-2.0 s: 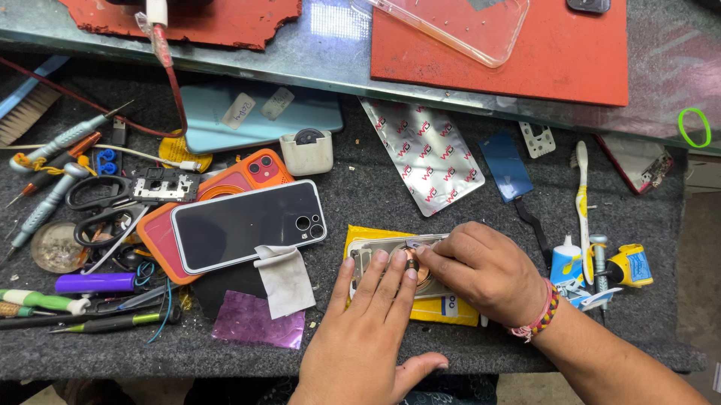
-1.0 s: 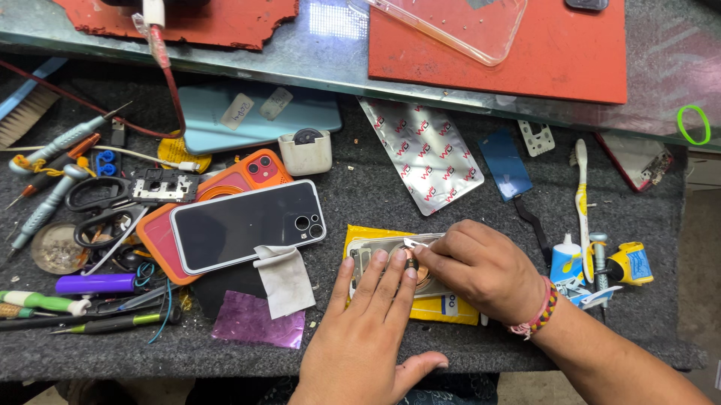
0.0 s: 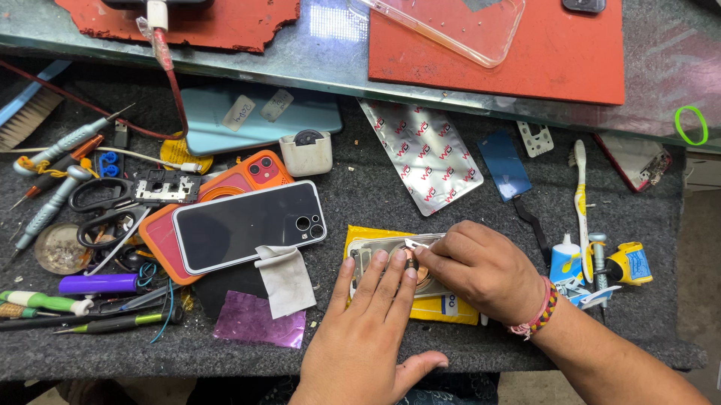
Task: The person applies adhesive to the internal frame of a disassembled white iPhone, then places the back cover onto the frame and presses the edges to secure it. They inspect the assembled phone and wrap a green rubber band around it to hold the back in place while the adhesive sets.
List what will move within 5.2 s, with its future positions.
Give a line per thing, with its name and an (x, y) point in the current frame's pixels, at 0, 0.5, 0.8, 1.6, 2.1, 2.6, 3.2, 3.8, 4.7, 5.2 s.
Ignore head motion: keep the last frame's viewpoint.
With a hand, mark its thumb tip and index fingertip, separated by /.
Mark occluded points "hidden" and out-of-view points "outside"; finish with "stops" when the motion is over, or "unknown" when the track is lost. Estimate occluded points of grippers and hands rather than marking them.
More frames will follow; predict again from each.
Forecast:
small metal scalpel blade: (415, 244) (412, 243) (412, 243) (409, 243) (440, 234) hidden hidden (477, 195) stops
blue and white glue tube: (570, 272) (570, 272) (570, 272) (570, 272) (570, 272) (570, 272) (570, 272) (570, 272) (477, 377) (460, 367)
left hand: (444, 364)/(406, 270) (445, 363)/(406, 268) (446, 364)/(407, 269) (446, 360)/(406, 268) (447, 360)/(408, 267) (396, 247)/(388, 239) (365, 258)/(343, 272) (349, 321)/(347, 301) (457, 403)/(471, 372) (432, 402)/(441, 377)
right hand: (434, 272)/(417, 247) (434, 272)/(417, 249) (435, 273)/(417, 249) (434, 271)/(417, 249) (446, 254)/(440, 240) (463, 236)/(459, 223) (483, 204)/(482, 190) (572, 299)/(602, 249) (468, 366)/(468, 334) (474, 339)/(468, 299)

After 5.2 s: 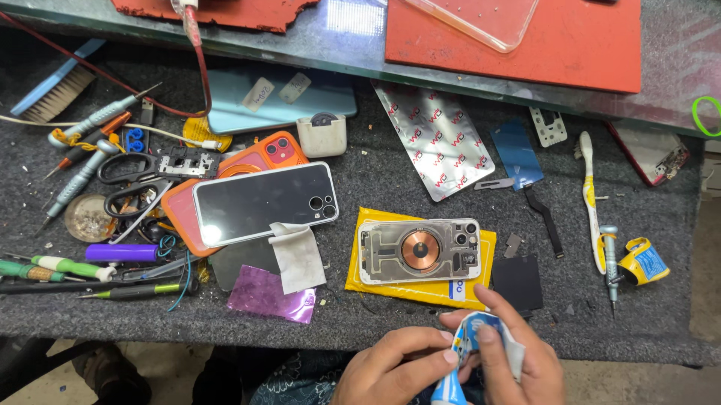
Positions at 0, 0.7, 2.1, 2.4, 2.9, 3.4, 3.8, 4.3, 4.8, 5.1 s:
blue and white glue tube: (470, 356) (455, 359) (478, 321) (471, 323) (437, 350) (430, 347) (444, 311) (384, 281) (370, 285) (366, 285)
left hand: (441, 386)/(451, 361) (447, 390)/(449, 349) (317, 315)/(317, 299) (304, 313)/(298, 293) (434, 394)/(425, 339) (436, 398)/(419, 333) (383, 362)/(348, 286) (354, 312)/(338, 271) (349, 308)/(340, 273) (349, 308)/(340, 274)
right hand: (485, 331)/(479, 292) (460, 346)/(447, 315) (506, 307)/(479, 288) (498, 311)/(471, 286) (456, 339)/(444, 308) (444, 348)/(446, 289) (458, 313)/(454, 295) (431, 285)/(393, 269) (411, 289)/(377, 274) (410, 288)/(375, 274)

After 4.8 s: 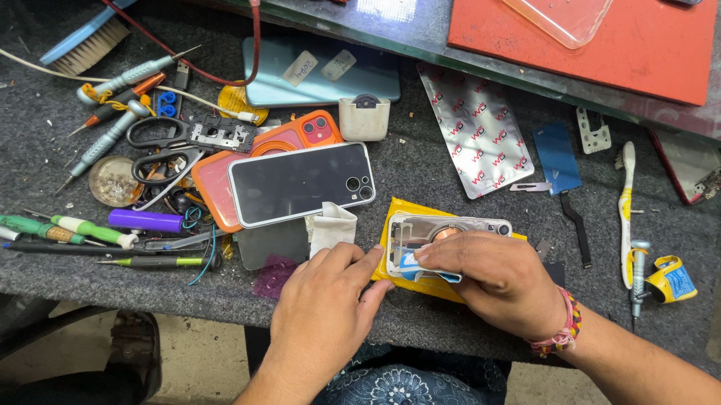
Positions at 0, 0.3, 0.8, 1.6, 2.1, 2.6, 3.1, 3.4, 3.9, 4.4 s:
blue and white glue tube: (426, 268) (422, 268) (416, 265) (420, 265) (416, 262) (415, 254) (413, 248) (413, 241) (415, 223) (433, 219)
right hand: (451, 277)/(424, 258) (451, 276)/(421, 258) (450, 270)/(417, 255) (445, 276)/(422, 256) (450, 265)/(411, 250) (449, 263)/(411, 247) (449, 255)/(411, 240) (446, 248)/(410, 232) (440, 238)/(415, 214) (459, 231)/(427, 207)

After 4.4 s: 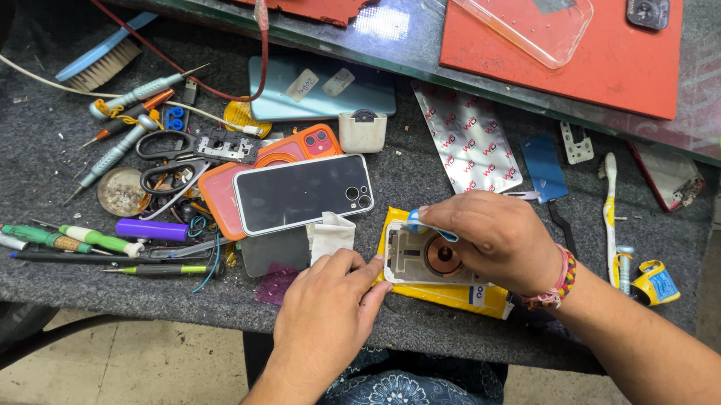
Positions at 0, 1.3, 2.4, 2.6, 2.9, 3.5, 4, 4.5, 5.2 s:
blue and white glue tube: (429, 226) (476, 229) (525, 235) (532, 236) (540, 240) (540, 256) (541, 273) (497, 299) (415, 273)
left hand: (387, 288)/(380, 263) (391, 289)/(384, 244) (395, 289)/(394, 248) (396, 288)/(395, 248) (395, 289)/(395, 249) (394, 287)/(394, 249) (395, 287)/(395, 249) (393, 290)/(395, 249) (388, 293)/(388, 252)
right hand: (454, 238)/(423, 215) (503, 240)/(474, 219) (555, 245)/(522, 223) (564, 246)/(530, 223) (570, 251)/(540, 229) (566, 270)/(541, 247) (563, 286)/(542, 263) (512, 308)/(494, 286) (439, 277)/(412, 263)

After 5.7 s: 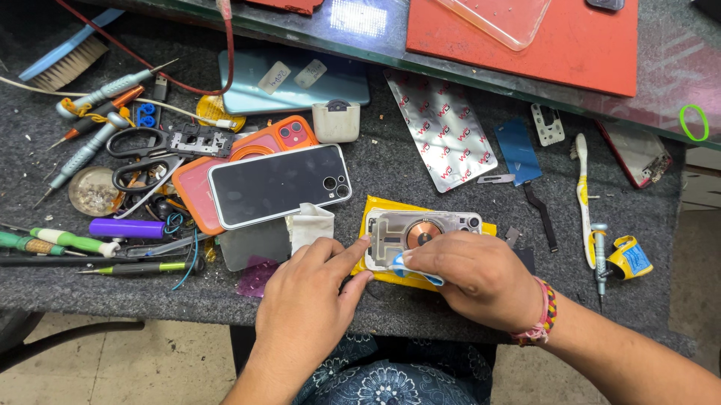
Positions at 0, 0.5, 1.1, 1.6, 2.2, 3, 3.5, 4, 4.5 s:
blue and white glue tube: (413, 269) (434, 272) (467, 272) (494, 272) (517, 268) (567, 284) (532, 278) (524, 274) (521, 275)
right hand: (442, 272)/(410, 262) (463, 276)/(429, 262) (497, 281)/(464, 262) (510, 278)/(489, 262) (538, 278)/(514, 257) (560, 286)/(567, 271) (530, 282)/(530, 264) (532, 279)/(523, 262) (529, 278)/(519, 262)

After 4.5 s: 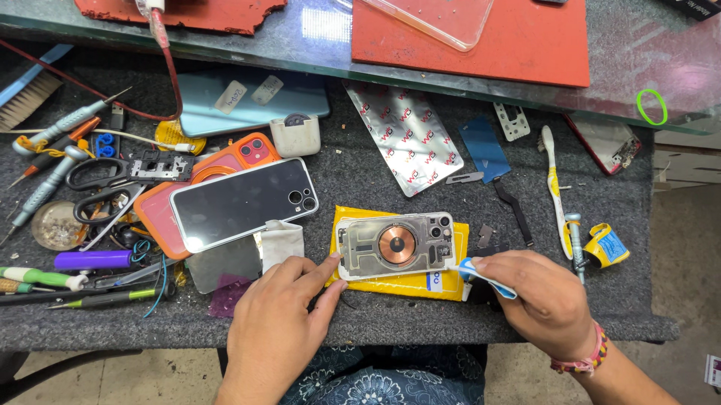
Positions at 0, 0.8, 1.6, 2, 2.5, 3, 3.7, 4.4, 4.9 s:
blue and white glue tube: (484, 278) (565, 206) (489, 258) (381, 236) (374, 240) (365, 247) (382, 274) (480, 282) (435, 228)
right hand: (494, 279)/(481, 265) (565, 208)/(565, 194) (486, 260)/(478, 242) (406, 244)/(378, 225) (398, 247)/(369, 229) (385, 253)/(360, 238) (403, 279)/(374, 264) (479, 286)/(473, 271) (446, 236)/(431, 216)

